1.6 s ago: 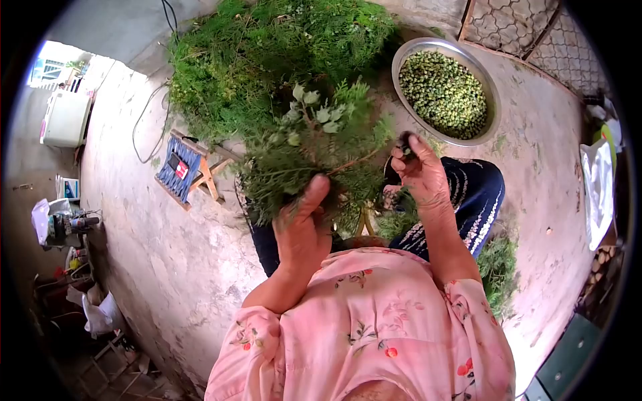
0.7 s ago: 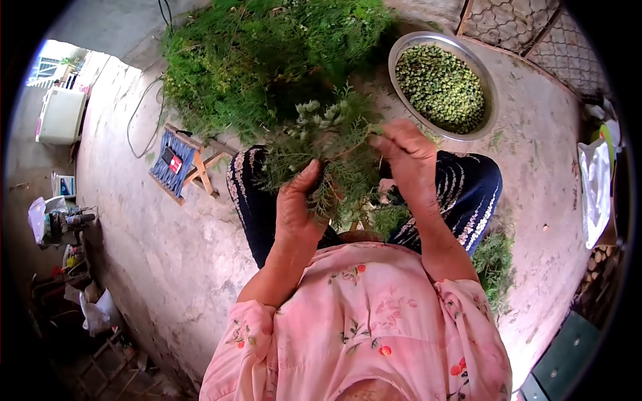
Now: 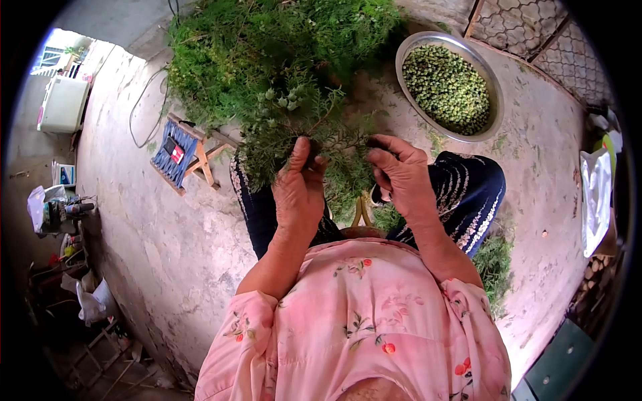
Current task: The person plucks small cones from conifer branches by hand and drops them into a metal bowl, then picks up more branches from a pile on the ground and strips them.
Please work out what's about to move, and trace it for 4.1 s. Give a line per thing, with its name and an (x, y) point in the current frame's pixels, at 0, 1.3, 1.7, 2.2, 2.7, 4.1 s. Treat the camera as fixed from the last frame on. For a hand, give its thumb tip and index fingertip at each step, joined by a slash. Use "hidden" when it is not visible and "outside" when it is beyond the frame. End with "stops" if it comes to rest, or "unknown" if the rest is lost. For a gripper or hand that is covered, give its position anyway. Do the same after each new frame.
green conifer branch with cones: (311, 143) (330, 152) (324, 159) (326, 164) (329, 169) (321, 153)
left hand: (299, 141)/(300, 141) (339, 160)/(336, 156) (340, 165)/(336, 156) (340, 169)/(342, 161) (342, 172)/(347, 164) (318, 159)/(321, 150)
right hand: (373, 152)/(368, 146) (428, 115)/(421, 106) (347, 159)/(342, 147) (347, 165)/(338, 148) (345, 166)/(346, 153) (398, 135)/(381, 139)

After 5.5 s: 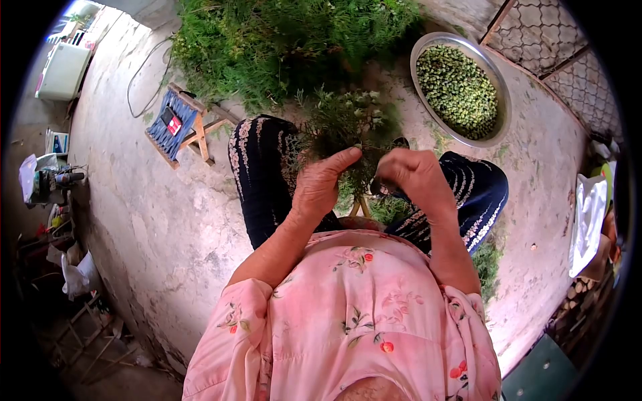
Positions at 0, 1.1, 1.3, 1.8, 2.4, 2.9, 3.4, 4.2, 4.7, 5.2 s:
green conifer branch with cones: (343, 135) (349, 149) (350, 150) (349, 150) (348, 157) (354, 158) (359, 165) (352, 164) stops
left hand: (354, 151)/(357, 144) (352, 159)/(354, 148) (356, 152)/(357, 140) (357, 157)/(357, 149) (349, 158)/(348, 163) (357, 163)/(356, 158) (357, 168)/(361, 156) (349, 166)/(351, 163) (349, 161)/(350, 164) (337, 148)/(331, 158)
right hand: (387, 154)/(386, 156) (380, 140)/(377, 129) (387, 140)/(383, 132) (374, 146)/(373, 127) (429, 113)/(425, 106) (392, 132)/(391, 130) (379, 152)/(376, 139) (379, 155)/(376, 140) (380, 142)/(380, 134) (409, 130)/(402, 124)

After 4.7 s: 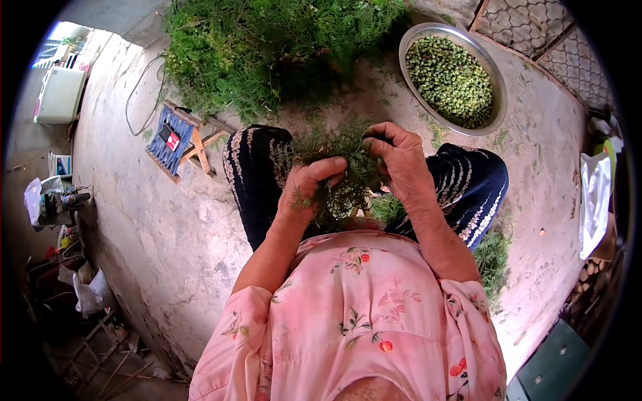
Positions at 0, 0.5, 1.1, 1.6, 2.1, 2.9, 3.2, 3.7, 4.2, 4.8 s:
green conifer branch with cones: (339, 162) (339, 162) (337, 161) (337, 159) (335, 160) (342, 161) (331, 154) (323, 144) (338, 162) (341, 157)
left hand: (336, 164)/(338, 166) (324, 151)/(319, 162) (322, 152)/(320, 163) (327, 153)/(324, 164) (312, 153)/(321, 160) (331, 153)/(337, 162) (323, 137)/(320, 156) (319, 140)/(329, 133) (332, 141)/(332, 144) (359, 146)/(363, 145)
right hand: (366, 141)/(365, 133) (394, 126)/(388, 121) (406, 116)/(400, 113) (365, 134)/(363, 137) (409, 116)/(399, 120) (367, 135)/(365, 131) (407, 116)/(399, 107) (321, 187)/(313, 172) (397, 108)/(392, 106) (369, 126)/(368, 123)

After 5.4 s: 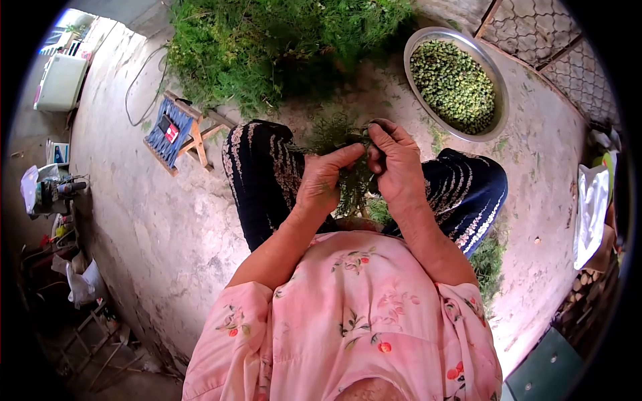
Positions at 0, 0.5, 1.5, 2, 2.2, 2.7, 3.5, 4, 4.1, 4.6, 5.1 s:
green conifer branch with cones: (345, 156) (347, 157) (343, 147) (339, 147) (344, 146) (341, 142) (349, 144) (350, 155) (354, 156) (360, 161) (357, 162)
left hand: (357, 146)/(354, 149) (350, 148)/(350, 149) (325, 143)/(328, 139) (319, 144)/(324, 135) (321, 146)/(328, 136) (322, 143)/(327, 136) (349, 143)/(352, 142) (342, 146)/(345, 141) (344, 149)/(348, 143) (349, 153)/(352, 155) (345, 151)/(346, 146)
right hand: (376, 126)/(376, 123) (400, 122)/(395, 121) (487, 104)/(478, 112) (485, 89)/(478, 83) (372, 153)/(376, 149) (353, 154)/(348, 149) (346, 164)/(345, 164) (399, 137)/(400, 128) (387, 136)/(387, 123) (383, 134)/(381, 126) (392, 136)/(389, 132)

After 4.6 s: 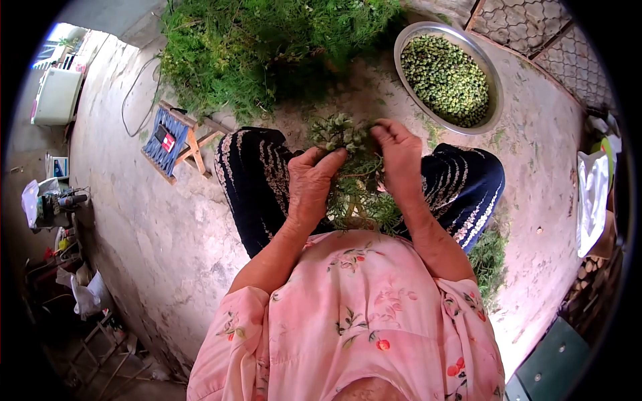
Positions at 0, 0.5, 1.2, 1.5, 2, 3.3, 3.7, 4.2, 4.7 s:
green conifer branch with cones: (351, 160) (348, 162) (345, 163) (345, 163) (344, 164) (341, 153) (340, 154) (330, 155) (332, 155)
left hand: (340, 153)/(343, 155) (335, 151)/(337, 146) (336, 155)/(338, 153) (338, 154)/(340, 152) (341, 156)/(344, 150) (340, 146)/(336, 134) (342, 147)/(333, 132) (328, 146)/(318, 130) (332, 144)/(318, 130)
right hand: (373, 132)/(370, 125) (380, 133)/(377, 130) (394, 124)/(388, 119) (360, 153)/(364, 132) (349, 154)/(354, 138) (359, 158)/(351, 142) (357, 160)/(350, 143) (374, 142)/(366, 127) (362, 156)/(352, 142)

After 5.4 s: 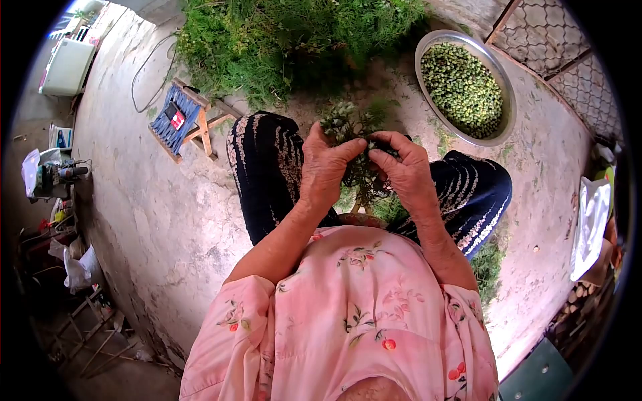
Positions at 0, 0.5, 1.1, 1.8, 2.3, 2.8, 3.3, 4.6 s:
green conifer branch with cones: (357, 148) (358, 148) (357, 151) (358, 153) (363, 156) (358, 162) (361, 160) (357, 154)
left hand: (362, 142)/(349, 123) (360, 139)/(349, 124) (361, 143)/(353, 124) (343, 140)/(336, 138) (353, 140)/(351, 136) (356, 142)/(355, 138) (359, 143)/(360, 138) (348, 148)/(352, 133)
right hand: (375, 153)/(372, 142) (381, 150)/(371, 137) (390, 141)/(384, 133) (493, 98)/(473, 91) (454, 105)/(443, 95) (365, 147)/(367, 139) (394, 136)/(382, 132) (486, 105)/(471, 92)

